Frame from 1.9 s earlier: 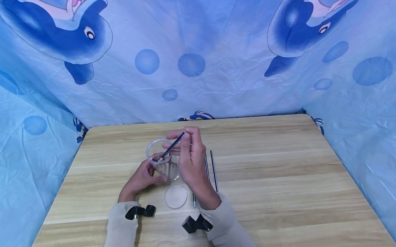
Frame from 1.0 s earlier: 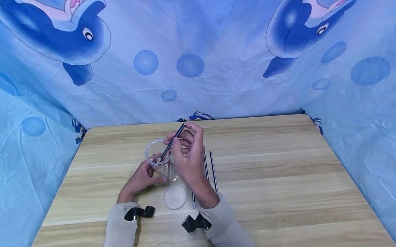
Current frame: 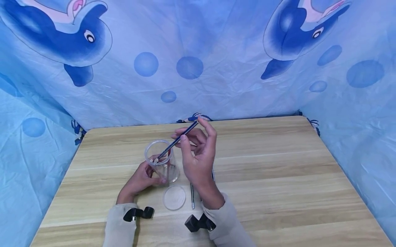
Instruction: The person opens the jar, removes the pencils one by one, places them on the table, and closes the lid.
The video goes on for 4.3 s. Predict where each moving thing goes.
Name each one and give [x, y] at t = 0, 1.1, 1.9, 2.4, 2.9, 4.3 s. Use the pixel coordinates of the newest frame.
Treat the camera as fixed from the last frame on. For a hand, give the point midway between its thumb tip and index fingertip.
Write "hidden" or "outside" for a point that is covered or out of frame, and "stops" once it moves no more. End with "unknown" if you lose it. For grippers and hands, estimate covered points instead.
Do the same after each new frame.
dark blue striped pencil: [177, 140] [208, 154] [218, 166] [219, 172] [220, 176] [220, 179]
right hand: [187, 127] [208, 138] [214, 143] [213, 151] [213, 155] [213, 158]

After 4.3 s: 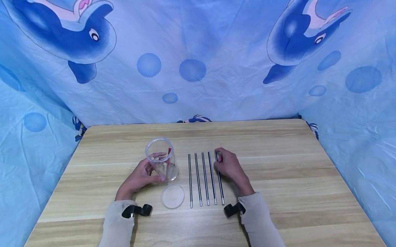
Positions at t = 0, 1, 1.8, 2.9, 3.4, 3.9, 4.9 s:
right hand: [212, 157] [213, 157] [212, 157] [177, 148] [163, 146] [160, 147] [159, 147]

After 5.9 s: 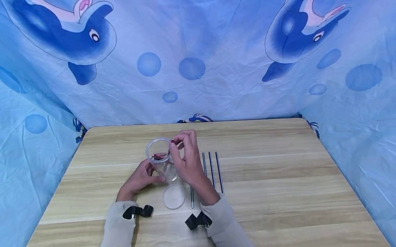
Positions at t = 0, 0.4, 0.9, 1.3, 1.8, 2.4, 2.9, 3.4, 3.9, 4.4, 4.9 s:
red striped pencil: [169, 156] [170, 151] [172, 149] [173, 146] [194, 140] [215, 154] [229, 164] [230, 168] [230, 171] [230, 175] [230, 175]
right hand: [167, 143] [173, 140] [175, 136] [177, 134] [214, 127] [221, 132] [225, 137] [224, 145] [223, 148] [221, 153] [219, 155]

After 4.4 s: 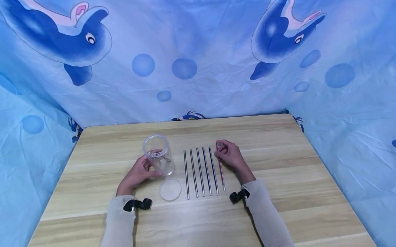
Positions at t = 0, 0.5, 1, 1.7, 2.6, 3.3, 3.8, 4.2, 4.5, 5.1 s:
right hand: [213, 148] [211, 150] [210, 151] [211, 151] [211, 149] [212, 149] [201, 145] [176, 153] [156, 155] [144, 156]

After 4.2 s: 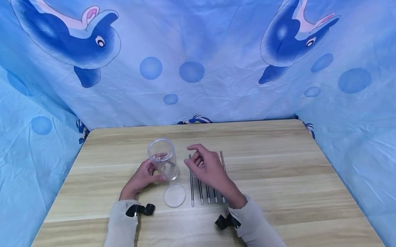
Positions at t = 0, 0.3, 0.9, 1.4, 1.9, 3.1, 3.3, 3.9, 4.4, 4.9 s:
dark blue striped pencil: hidden hidden hidden hidden hidden [166, 158] [168, 157] [170, 150] [177, 144] [182, 141]
right hand: [182, 156] [162, 159] [149, 159] [149, 160] [150, 160] [156, 154] [161, 151] [169, 143] [186, 131] [195, 130]

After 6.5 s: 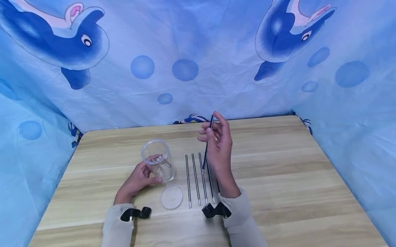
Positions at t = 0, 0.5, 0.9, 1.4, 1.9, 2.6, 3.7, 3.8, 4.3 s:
dark blue striped pencil: [207, 144] [220, 149] [226, 157] [230, 164] [229, 170] [230, 174] stops
right hand: [206, 121] [216, 129] [220, 133] [222, 141] [221, 149] [220, 152] stops

